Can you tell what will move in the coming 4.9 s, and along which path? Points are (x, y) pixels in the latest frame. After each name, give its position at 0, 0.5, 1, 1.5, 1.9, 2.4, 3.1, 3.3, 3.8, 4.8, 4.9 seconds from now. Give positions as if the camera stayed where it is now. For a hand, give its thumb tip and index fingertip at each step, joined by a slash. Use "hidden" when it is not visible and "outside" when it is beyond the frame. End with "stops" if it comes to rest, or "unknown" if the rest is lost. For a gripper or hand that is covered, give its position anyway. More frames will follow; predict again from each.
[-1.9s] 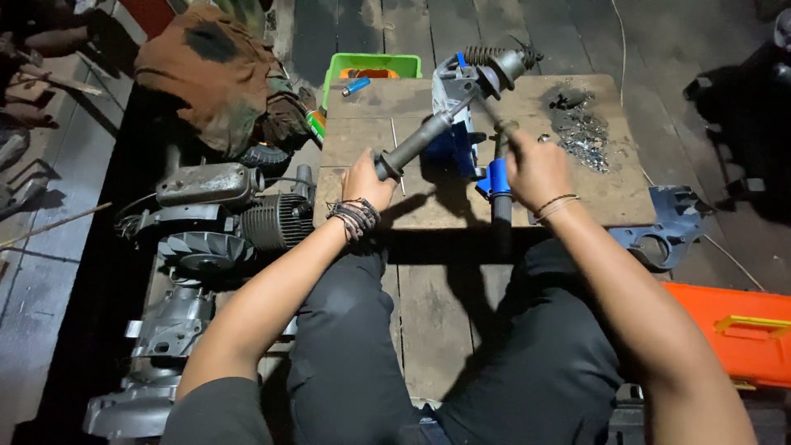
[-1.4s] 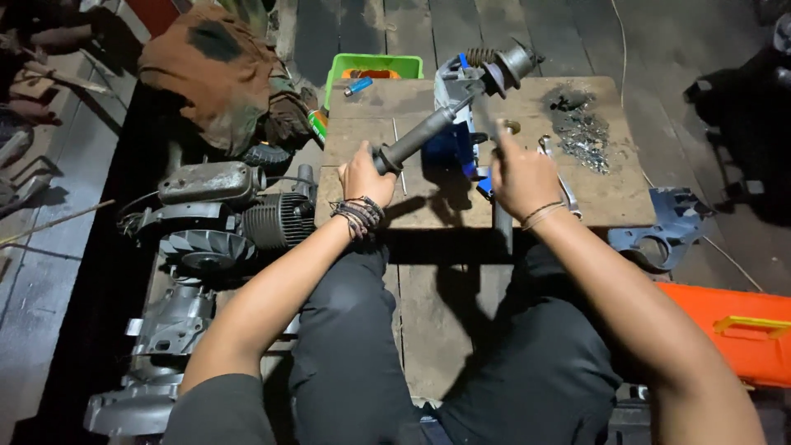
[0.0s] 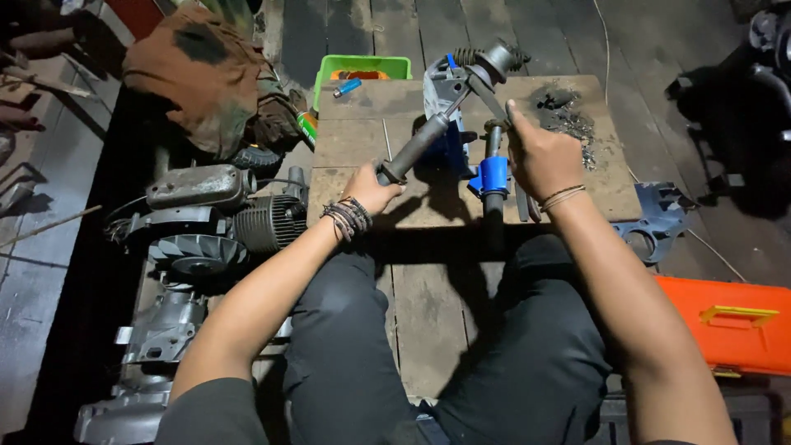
grey metal shock absorber: (439, 124) (398, 102) (450, 133) (440, 136) (441, 157) (440, 156) (435, 158) (433, 158) (436, 158) (430, 153) (426, 143)
black wire brush: (494, 105) (498, 109) (501, 105) (590, 95) (536, 104) (542, 103) (544, 104) (536, 106) (536, 107) (560, 91) (524, 105)
left hand: (405, 193)/(390, 178) (416, 185)/(403, 180) (416, 212)/(407, 206) (390, 190)/(379, 182) (360, 178)/(364, 152) (358, 177)/(364, 155) (352, 183)/(357, 159) stops
right hand: (517, 136)/(510, 106) (519, 146)/(517, 121) (522, 136)/(517, 108) (570, 127)/(564, 122) (543, 122)/(537, 142) (536, 125)/(535, 127) (534, 137)/(537, 141) (529, 141)/(532, 144) (538, 132)/(536, 134) (558, 121)/(553, 120) (531, 136)/(527, 134)

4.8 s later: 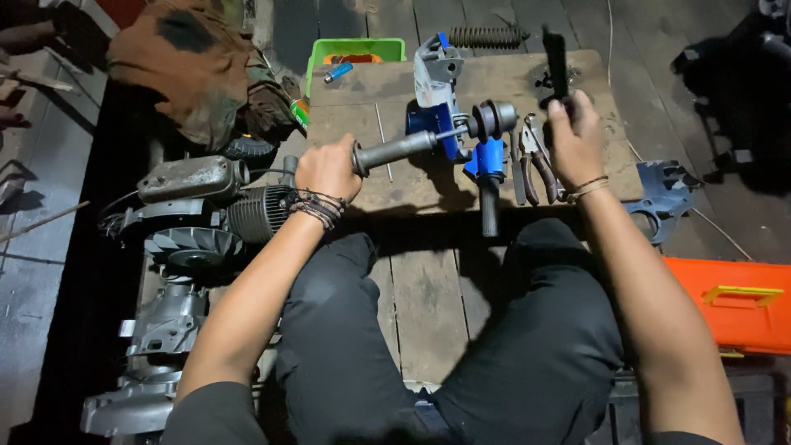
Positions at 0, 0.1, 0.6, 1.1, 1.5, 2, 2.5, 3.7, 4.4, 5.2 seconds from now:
grey metal shock absorber: (424, 141) (419, 131) (426, 129) (417, 92) (418, 83) (407, 72) (417, 71) (445, 95) (474, 114) (450, 101)
black wire brush: (557, 72) (520, 88) (493, 100) (442, 118) (455, 128) (452, 136) (459, 128) (513, 86) (504, 92) (512, 88)
left hand: (344, 171)/(346, 148) (344, 169)/(347, 146) (366, 170)/(363, 163) (404, 167)/(390, 162) (421, 167)/(411, 160) (422, 170)/(414, 163) (423, 179)/(418, 169) (428, 197)/(424, 187) (440, 188)/(421, 167) (430, 193)/(414, 190)
right hand: (556, 103)/(551, 103) (527, 120)/(524, 119) (502, 134)/(501, 133) (460, 145)/(463, 146) (477, 146)/(480, 139) (473, 152)/(462, 142) (483, 147)/(484, 140) (522, 119)/(530, 106) (488, 111)/(490, 116) (518, 108)/(524, 118)

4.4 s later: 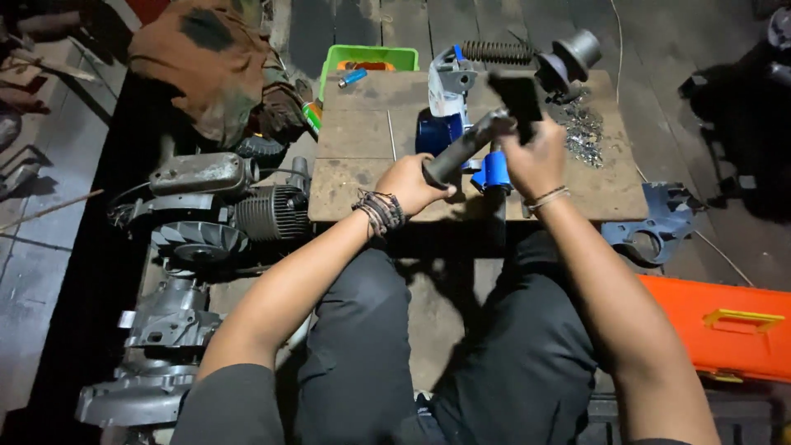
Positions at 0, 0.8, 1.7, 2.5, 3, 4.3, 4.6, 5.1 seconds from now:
grey metal shock absorber: (491, 126) (468, 112) (469, 124) (483, 115) (462, 152) (423, 143) (482, 144) (553, 146)
black wire brush: (522, 105) (528, 102) (490, 124) (478, 115) (463, 171) (523, 111) (582, 98) (574, 116)
left hand: (455, 196)/(437, 175) (445, 199)/(429, 196) (445, 202)/(430, 195) (469, 199)/(451, 164) (414, 184)/(408, 130) (424, 160)/(412, 163) (494, 160)/(479, 157) (537, 195)/(541, 159)
right hand: (505, 123)/(507, 128) (533, 122)/(538, 132) (506, 150)/(502, 131) (449, 152)/(464, 153) (486, 181)/(494, 161) (545, 133)/(536, 113) (562, 127)/(566, 125) (541, 155)/(562, 144)

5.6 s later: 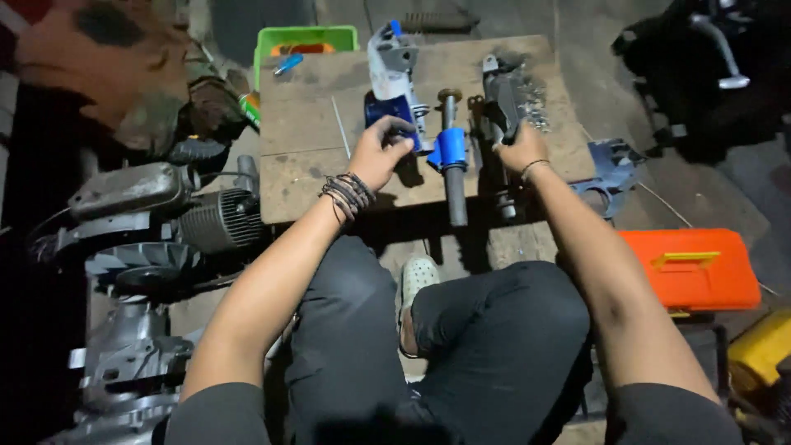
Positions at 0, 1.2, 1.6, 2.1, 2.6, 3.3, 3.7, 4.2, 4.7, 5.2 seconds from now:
grey metal shock absorber: (501, 136) (418, 90) stops
black wire brush: (504, 109) (498, 106) (503, 112) (523, 88) (446, 31) (413, 108) (397, 138) (442, 90) (432, 115) (406, 139)
thin metal rod: (341, 129) (341, 129) (329, 116) (344, 148) (355, 33) (341, 56) (357, 49) (369, 62) (365, 56) (374, 62)
left hand: (408, 144)/(412, 129) (359, 164)/(347, 164) (336, 157)/(328, 162) (332, 167)/(319, 171) (345, 100)/(342, 102) (359, 134)/(372, 129) (365, 139)/(375, 137) (367, 147)/(373, 144) (367, 146)/(378, 147) (378, 153)/(389, 154)
right hand: (499, 147)/(514, 138) (483, 141)/(502, 131) (495, 144)/(511, 136) (498, 115)/(517, 113) (455, 74)/(461, 42) (434, 141)/(423, 106) (426, 155)/(398, 131) (460, 128)/(456, 87) (440, 145)/(423, 115) (425, 162)/(418, 138)

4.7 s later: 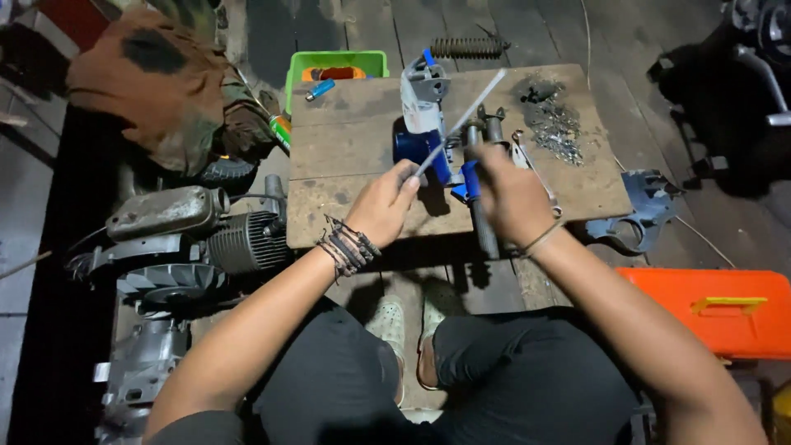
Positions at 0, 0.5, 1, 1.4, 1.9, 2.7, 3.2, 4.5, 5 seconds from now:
black wire brush: (476, 151) (447, 172) (455, 162) (489, 153) (505, 141) (480, 157) (446, 177) (441, 188) (472, 172)
thin metal rod: (457, 126) (455, 131) (453, 131) (462, 142) (459, 150) (451, 161) (448, 139) (444, 152) (455, 151)
left hand: (410, 180)/(420, 180) (420, 187)/(430, 187) (418, 194)/(427, 206) (422, 188)/(430, 203) (419, 189)/(426, 205) (422, 197)/(430, 191) (413, 182)/(421, 184) (410, 191)/(409, 206) (418, 187)/(423, 188)
right hand: (482, 180)/(467, 150) (465, 196)/(460, 172) (478, 189)/(471, 170) (496, 169)/(490, 155) (503, 162)/(505, 147) (488, 179)/(487, 165) (467, 202)/(462, 185) (459, 206)/(450, 187) (486, 183)/(479, 168)

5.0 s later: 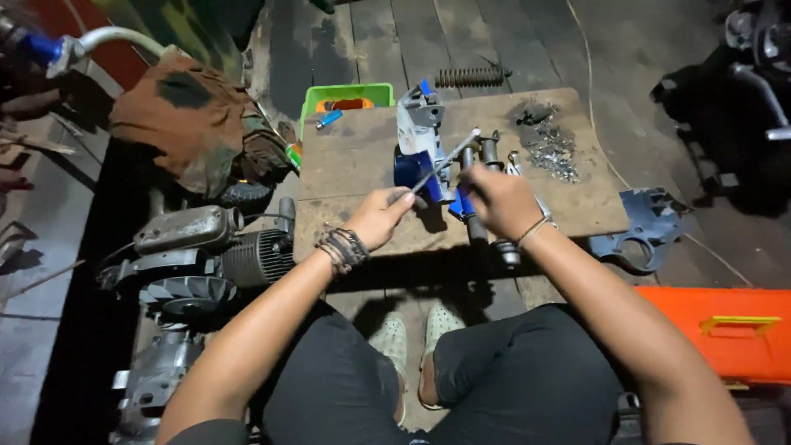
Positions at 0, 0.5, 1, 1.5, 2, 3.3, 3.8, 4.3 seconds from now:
black wire brush: (460, 183) (478, 162) (464, 163) (481, 140) (427, 175) (428, 179) (426, 189) (423, 189)
thin metal rod: (442, 164) (411, 172) (398, 184) (419, 190) (394, 187) (390, 193) (386, 192) (395, 199)
left hand: (409, 198)/(415, 200) (384, 193)/(386, 205) (377, 202)/(376, 217) (386, 211)/(386, 228) (386, 198)/(393, 191) (384, 205)/(388, 195) (377, 203)/(381, 198) (388, 210)/(392, 199)
right hand: (473, 193)/(466, 179) (480, 175)/(479, 166) (472, 178)/(469, 162) (461, 163)/(474, 149) (443, 189)/(434, 166) (457, 184)/(432, 171) (455, 190)/(427, 179) (446, 202)/(425, 179)

